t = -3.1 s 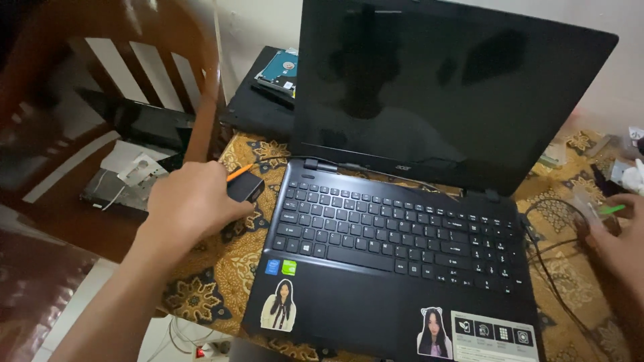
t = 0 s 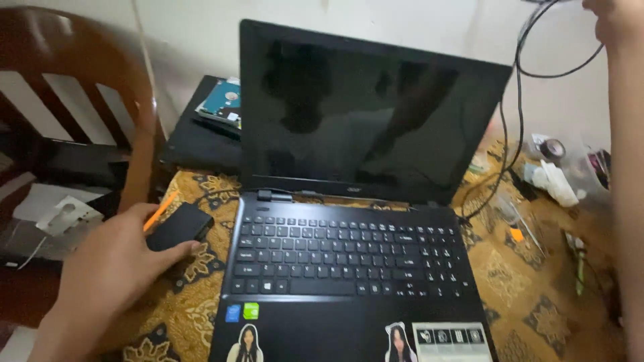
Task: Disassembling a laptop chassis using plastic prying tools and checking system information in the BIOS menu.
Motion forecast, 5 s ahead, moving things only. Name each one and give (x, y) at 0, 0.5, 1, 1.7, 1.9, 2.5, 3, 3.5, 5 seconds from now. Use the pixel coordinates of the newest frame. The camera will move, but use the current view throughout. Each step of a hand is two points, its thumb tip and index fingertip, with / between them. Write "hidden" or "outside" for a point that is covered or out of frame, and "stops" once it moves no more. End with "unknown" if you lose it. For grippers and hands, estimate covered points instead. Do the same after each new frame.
orange plastic pry tool: (159, 212) (158, 211) (159, 214) (165, 208) (167, 204) (159, 209) (152, 215) (158, 213) (146, 225)
green plastic pry tool: hidden hidden hidden (503, 12) (566, 51) (484, 219) (465, 204) (495, 184) (498, 213)
black power adapter brick: (181, 228) (180, 231) (182, 232) (183, 231) (183, 229) (184, 234) (180, 237) (183, 236) (181, 242)
black charger cable: (521, 70) (498, 65) (458, 54) (401, 146) (401, 146) (401, 146) (401, 146) (478, 196) (474, 202)
left hand: (206, 241)/(165, 212) (195, 245)/(163, 220) (197, 247)/(165, 223) (200, 242)/(169, 225) (200, 242)/(169, 221) (193, 244)/(160, 234) (186, 250)/(158, 232) (191, 248)/(156, 237) (185, 249)/(157, 235)

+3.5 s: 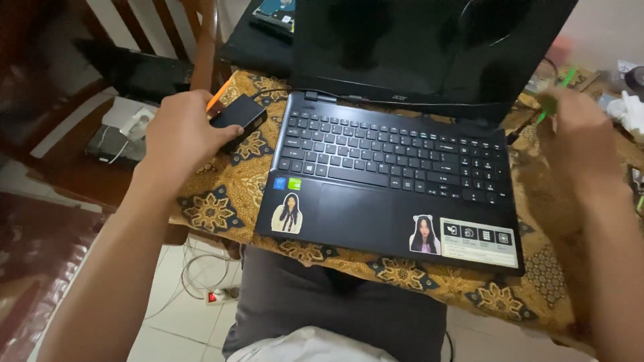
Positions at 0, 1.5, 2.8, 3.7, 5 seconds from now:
orange plastic pry tool: (218, 95) (210, 98) (158, 125) (168, 134) (269, 70)
green plastic pry tool: (555, 96) (553, 128) hidden (238, 115) (390, 87)
black power adapter brick: (238, 119) (237, 119) (230, 120) (223, 118) (240, 121)
black charger cable: (533, 113) (527, 118) (516, 105) stops
left hand: (244, 130)/(216, 118) (240, 122)/(217, 113) (185, 150)/(179, 147) (186, 154)/(186, 152) (259, 74)/(263, 65)
right hand: (549, 120)/(544, 94) (523, 139)/(544, 122) (503, 109)/(501, 103) (268, 133)/(232, 116) (388, 93)/(383, 88)

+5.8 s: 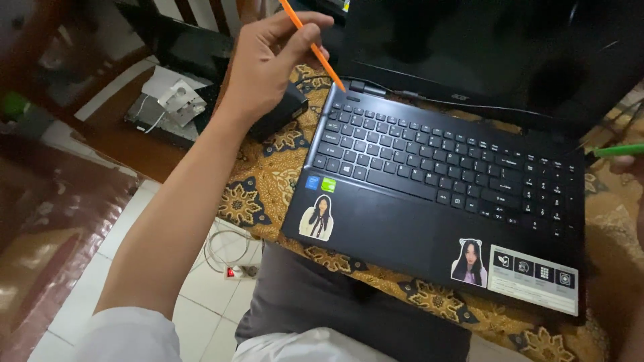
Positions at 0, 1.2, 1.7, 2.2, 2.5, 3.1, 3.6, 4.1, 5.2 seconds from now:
orange plastic pry tool: (312, 44) (335, 62) (335, 62) (333, 62) (333, 64) (334, 65) (335, 64) (336, 67) (339, 69)
left hand: (315, 34)/(329, 25) (342, 56)/(355, 45) (341, 58)/(356, 47) (341, 58)/(354, 48) (340, 59)/(353, 49) (341, 60)/(354, 51) (342, 62)/(355, 52) (343, 64)/(357, 54) (347, 69)/(359, 58)
right hand: (643, 146)/(625, 136) (631, 143)/(621, 140) (633, 144)/(625, 140) (636, 143)/(626, 142) (638, 143)/(629, 140) (640, 144)/(628, 141) stops

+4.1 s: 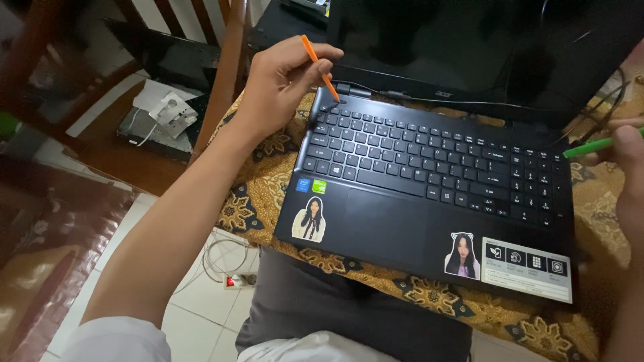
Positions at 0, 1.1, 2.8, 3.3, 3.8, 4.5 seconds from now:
orange plastic pry tool: (320, 68) (323, 71) (106, 120) (167, 131) (193, 120) (167, 123)
green plastic pry tool: (602, 144) (602, 144) hidden hidden hidden (498, 127)
left hand: (326, 65)/(340, 55) (331, 70)/(342, 59) (139, 130)/(121, 145) (203, 160)/(170, 159) (228, 150)/(193, 149) (221, 142)/(198, 142)

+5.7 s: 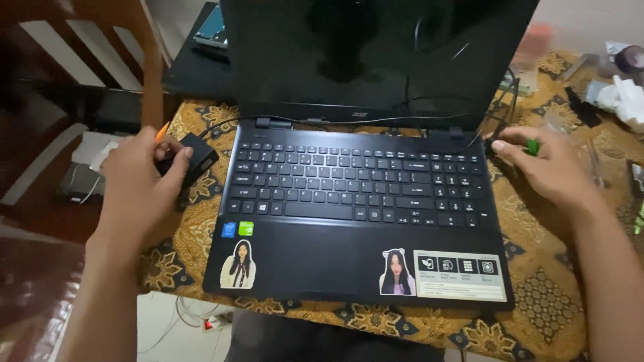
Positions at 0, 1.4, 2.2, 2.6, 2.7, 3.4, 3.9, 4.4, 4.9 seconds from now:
orange plastic pry tool: (161, 134) (167, 137) (170, 133) (169, 137) (169, 138) (142, 174) (191, 275) (197, 276) (195, 285)
green plastic pry tool: (531, 148) (531, 148) (545, 146) (551, 146) (551, 147) (549, 150) (532, 228) (511, 326) (501, 322)
black power adapter brick: (193, 157) (193, 159) (193, 157) (193, 158) (193, 158) (182, 163) (172, 170) stops
black charger cable: (501, 119) (503, 117) (511, 116) (515, 116) (516, 116) (500, 122) (491, 125) stops
left hand: (187, 151)/(172, 166) (190, 155)/(172, 167) (195, 154)/(176, 162) (193, 156)/(173, 168) (193, 157)/(173, 168) (175, 190)/(157, 204) (226, 313)/(219, 255) (232, 304)/(214, 250) (234, 304)/(199, 275)
right hand: (496, 142)/(498, 137) (497, 144)/(500, 137) (511, 142)/(509, 136) (513, 143)/(511, 134) (513, 144)/(514, 133) (507, 146)/(509, 139) (516, 230)/(519, 215) (457, 317)/(468, 286) (455, 314)/(460, 284)

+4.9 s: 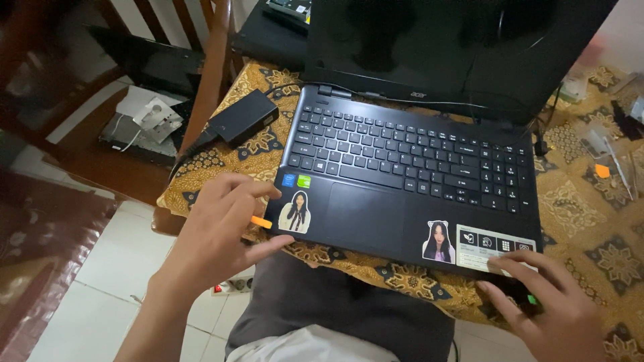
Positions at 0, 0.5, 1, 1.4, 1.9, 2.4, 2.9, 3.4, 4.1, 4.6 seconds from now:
orange plastic pry tool: (260, 221) (253, 241) (251, 245) (243, 251) (235, 245) (228, 235) (229, 227) (230, 228) (241, 243) (229, 236)
green plastic pry tool: (532, 300) (542, 299) (542, 296) (546, 298) (557, 307) (577, 307) (580, 305) (577, 307) (546, 312) (531, 311)
left hand: (290, 245)/(265, 212) (291, 242)/(252, 227) (293, 241)/(250, 230) (290, 237)/(243, 236) (289, 233)/(239, 229) (287, 225)/(233, 219) (287, 225)/(233, 218) (287, 228)/(236, 217) (287, 243)/(241, 232) (282, 240)/(241, 230)
right hand: (486, 290)/(494, 263) (492, 288)/(503, 262) (491, 285)/(501, 262) (493, 284)/(502, 261) (509, 283)/(518, 259) (528, 270)/(536, 249) (527, 270)/(538, 251) (523, 271)/(535, 251) (500, 286)/(510, 264) (488, 289)/(496, 267)

